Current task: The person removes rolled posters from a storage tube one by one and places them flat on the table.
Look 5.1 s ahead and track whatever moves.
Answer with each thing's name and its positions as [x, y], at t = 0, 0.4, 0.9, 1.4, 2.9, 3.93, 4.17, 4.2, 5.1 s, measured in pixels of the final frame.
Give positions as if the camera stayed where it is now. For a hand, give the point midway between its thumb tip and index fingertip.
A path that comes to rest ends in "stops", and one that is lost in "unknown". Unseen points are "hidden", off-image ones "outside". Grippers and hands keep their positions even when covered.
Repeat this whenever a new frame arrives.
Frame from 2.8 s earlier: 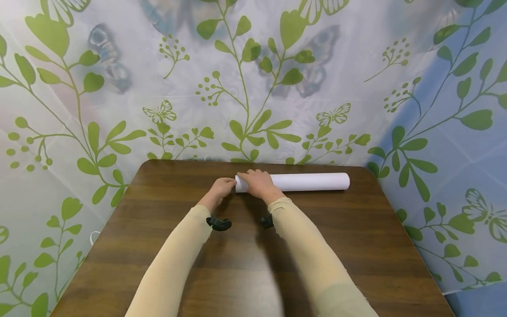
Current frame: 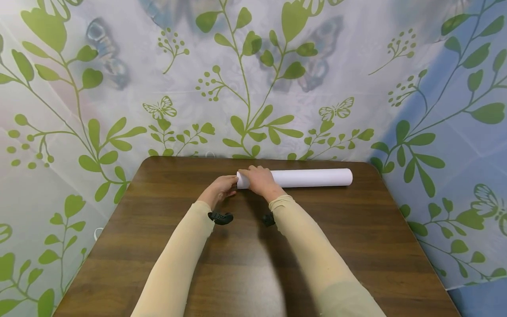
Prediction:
left hand: [242, 178] [242, 179] [241, 179] [240, 181] [235, 179] stops

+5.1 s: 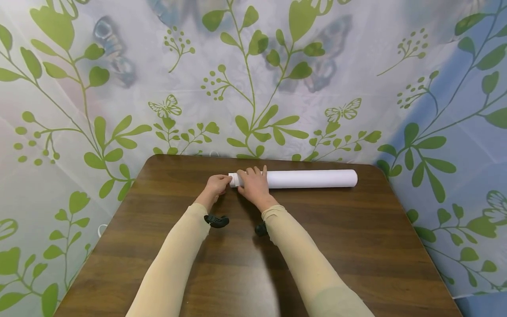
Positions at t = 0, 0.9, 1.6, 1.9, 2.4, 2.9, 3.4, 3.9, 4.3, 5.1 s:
left hand: [235, 178] [233, 180] [235, 180] [236, 181] [234, 179] [230, 177] [226, 178] [222, 177] [219, 178] [215, 178]

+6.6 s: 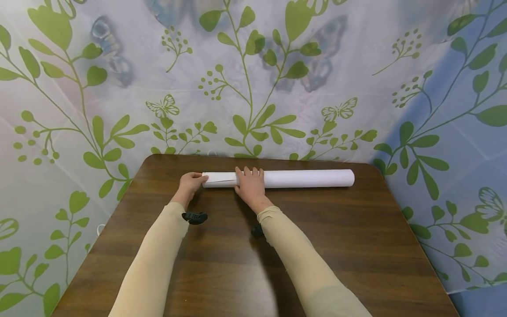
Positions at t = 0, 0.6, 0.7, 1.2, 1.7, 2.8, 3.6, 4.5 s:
left hand: [207, 177] [205, 177] [205, 177] [204, 177] [202, 177] [198, 178] stops

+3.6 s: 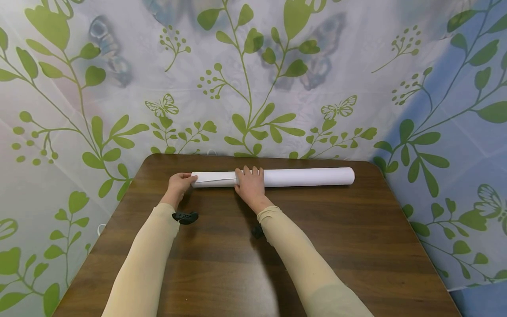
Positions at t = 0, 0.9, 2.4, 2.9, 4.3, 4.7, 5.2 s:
left hand: [196, 176] [195, 177] [191, 177] [190, 177] [184, 177] stops

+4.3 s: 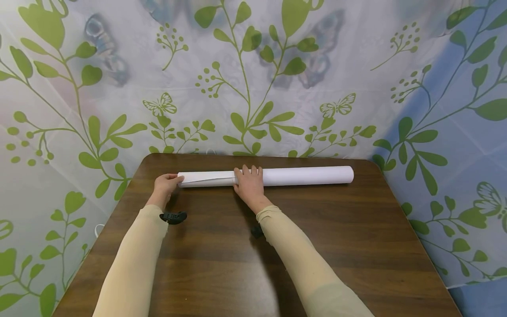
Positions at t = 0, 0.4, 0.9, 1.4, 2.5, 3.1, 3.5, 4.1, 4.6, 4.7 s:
left hand: [182, 177] [181, 177] [179, 177] [177, 177] [173, 178] [170, 179] [168, 179] [166, 179] stops

